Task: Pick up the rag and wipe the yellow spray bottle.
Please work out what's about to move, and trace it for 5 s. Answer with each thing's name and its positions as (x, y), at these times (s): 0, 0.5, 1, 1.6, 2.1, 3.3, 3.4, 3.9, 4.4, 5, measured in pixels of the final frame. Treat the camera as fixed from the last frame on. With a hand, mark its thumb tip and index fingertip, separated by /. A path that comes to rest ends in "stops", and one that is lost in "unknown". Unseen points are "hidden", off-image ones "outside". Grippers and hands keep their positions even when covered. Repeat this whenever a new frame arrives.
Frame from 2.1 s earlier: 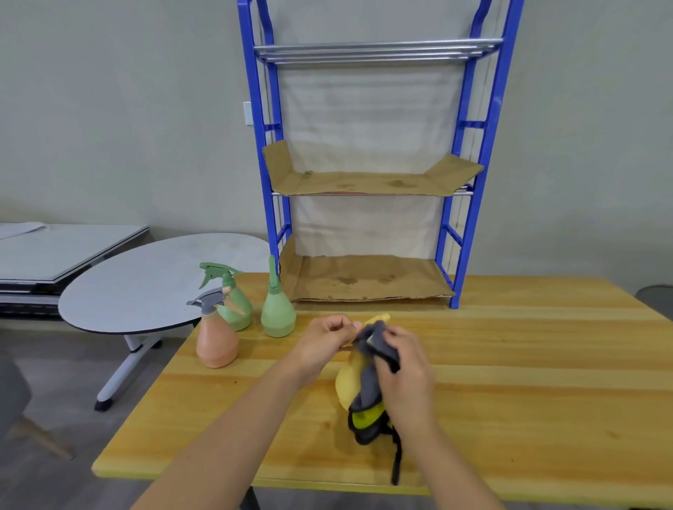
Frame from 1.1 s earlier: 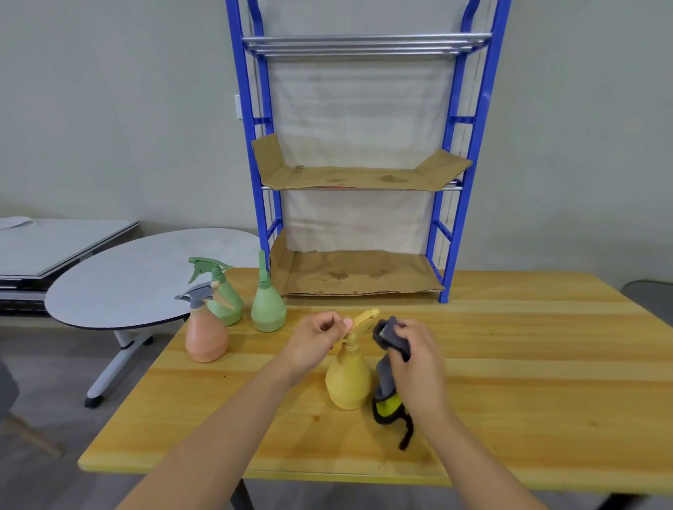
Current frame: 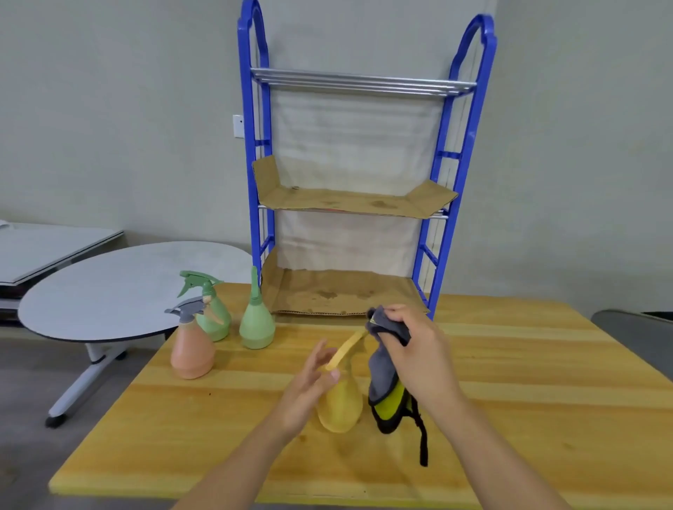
grey and yellow rag: (386, 373) (365, 380) (380, 431) (341, 466) (341, 402) (346, 445) (344, 444) (357, 438) (325, 421) (330, 408)
yellow spray bottle: (343, 391) (336, 387) (330, 377) (325, 358) (326, 365) (319, 365) (318, 365) (317, 381) (312, 370) (301, 370)
left hand: (342, 370)/(332, 342) (349, 403)/(342, 369) (332, 370)/(328, 360) (342, 363)/(335, 363) (334, 366)/(335, 365) (335, 362)/(322, 357) (336, 366)/(320, 356) (323, 367)/(324, 361) (327, 371)/(327, 377) (329, 368)/(322, 372)
right hand: (384, 332)/(381, 313) (357, 334)/(350, 328) (378, 390)/(373, 371) (344, 433)/(340, 402) (357, 411)/(345, 394) (348, 426)/(344, 395) (346, 435)/(335, 401) (357, 411)/(345, 381) (335, 446)/(308, 420) (333, 425)/(314, 398)

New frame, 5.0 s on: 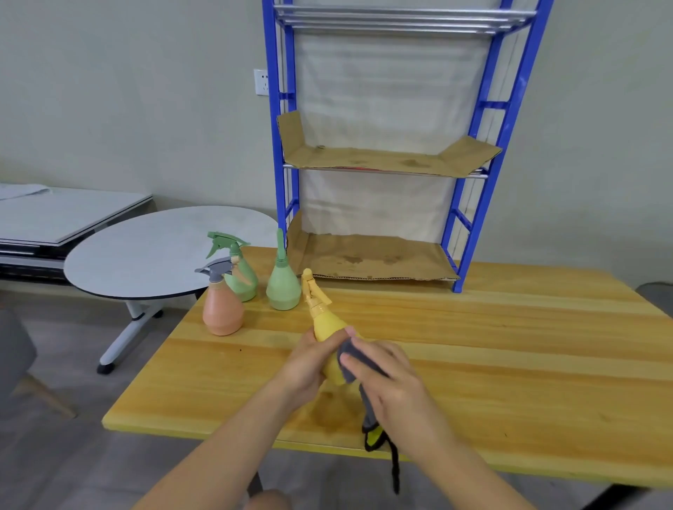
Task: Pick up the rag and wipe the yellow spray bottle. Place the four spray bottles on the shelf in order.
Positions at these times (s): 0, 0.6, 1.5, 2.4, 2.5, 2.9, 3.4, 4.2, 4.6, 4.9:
grey and yellow rag: (359, 368) (365, 383) (358, 368) (372, 393) (387, 381) (385, 385) (450, 374) (496, 393) stops
yellow spray bottle: (329, 330) (334, 330) (352, 324) (345, 330) (348, 336) (343, 326) (370, 333) (392, 363) (376, 357) (391, 350)
left hand: (358, 330)/(350, 333) (350, 326)/(348, 324) (350, 313)/(350, 317) (330, 307)/(342, 330) (334, 311)/(341, 330) (326, 299)/(334, 312) (381, 329)/(361, 310) (408, 377)/(384, 337) (390, 379)/(363, 331) (319, 289)/(313, 292)
right hand: (361, 383)/(343, 358) (368, 373)/(354, 346) (374, 391)/(353, 366) (382, 370)/(372, 341) (398, 345)/(390, 320) (390, 351)/(381, 326) (467, 342)/(459, 315) (443, 343)/(442, 355) (381, 325)/(378, 328) (392, 302)/(391, 311)

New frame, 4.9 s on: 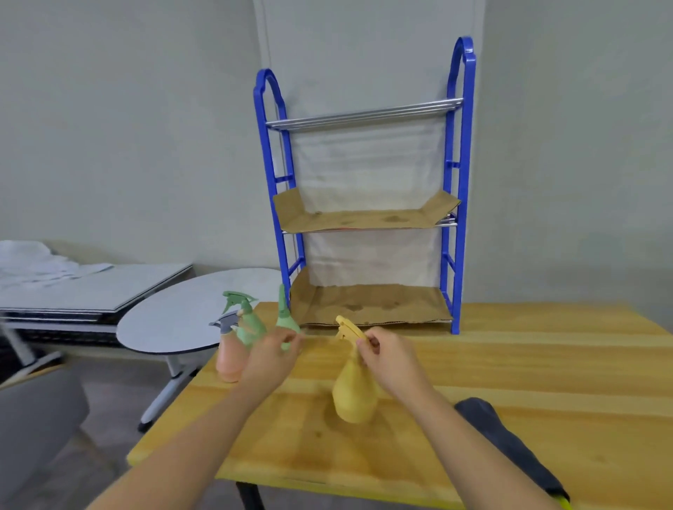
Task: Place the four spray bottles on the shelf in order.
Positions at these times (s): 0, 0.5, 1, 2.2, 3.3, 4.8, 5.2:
yellow spray bottle: (354, 382) (361, 357) (350, 292) (399, 199) stops
pink spray bottle: (230, 354) (242, 361) (267, 317) (344, 203) stops
green spray bottle: (250, 324) (250, 324) (250, 324) (250, 324) (250, 324) (263, 321) (331, 292)
green spray bottle: (286, 318) (286, 318) (286, 318) (286, 318) (286, 318) (304, 323) (378, 291)
left hand: (301, 332)/(300, 335) (242, 331)/(236, 322) (268, 290)/(274, 274) (348, 174)/(350, 154) (287, 237)/(288, 216) (278, 339)/(259, 323) (346, 308)/(324, 286)
right hand: (359, 340)/(360, 349) (363, 320)/(360, 323) (356, 253)/(354, 256) (394, 181)/(414, 169) (334, 242)/(341, 234) (296, 346)/(314, 321) (364, 309)/(392, 297)

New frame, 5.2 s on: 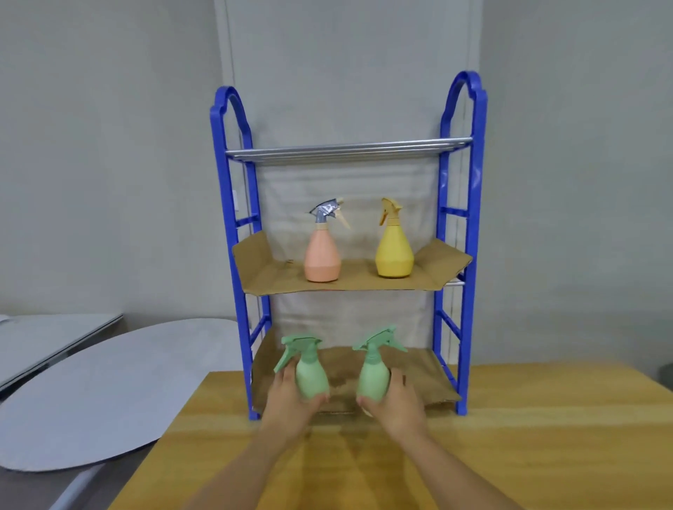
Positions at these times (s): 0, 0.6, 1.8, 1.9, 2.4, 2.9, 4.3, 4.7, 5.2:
green spray bottle: (310, 372) (336, 351) (333, 358) stops
green spray bottle: (373, 372) (381, 347) (382, 356) stops
left hand: (332, 397)/(299, 361) (354, 366)/(321, 344) (314, 255)/(304, 241) (318, 251)/(297, 235) (338, 258)/(318, 240) (330, 253)/(321, 240) (343, 261)/(318, 245) (341, 261)/(325, 249) (337, 264)/(320, 253)
right hand: (356, 397)/(388, 374) (365, 363)/(397, 352) (386, 258)/(400, 277) (385, 246)/(399, 244) (373, 252)/(403, 238) (378, 248)/(402, 229) (377, 257)/(400, 236) (376, 258)/(393, 238) (379, 251)/(406, 226)

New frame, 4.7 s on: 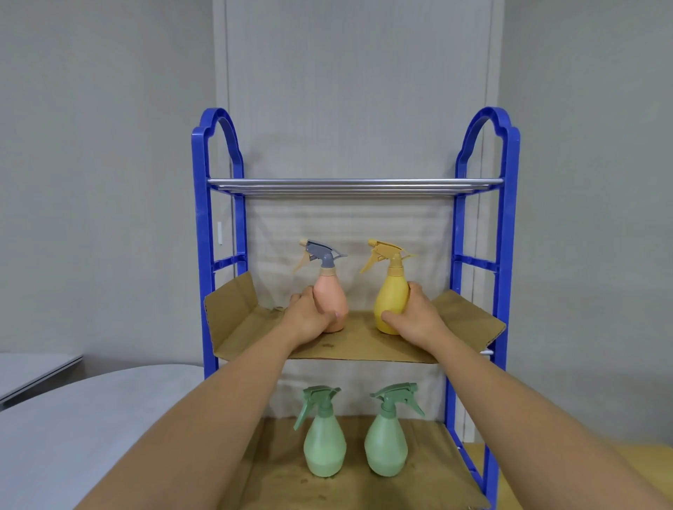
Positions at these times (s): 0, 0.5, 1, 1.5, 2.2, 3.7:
left hand: (338, 316)/(319, 298) (334, 319)/(313, 304) (312, 370)/(313, 357) (298, 493)/(305, 495) (350, 453)/(307, 425) (346, 461)/(312, 422)
right hand: (381, 314)/(401, 289) (385, 306)/(418, 276) (398, 369)/(425, 408) (409, 464)/(418, 484) (371, 452)/(397, 413) (379, 447)/(414, 426)

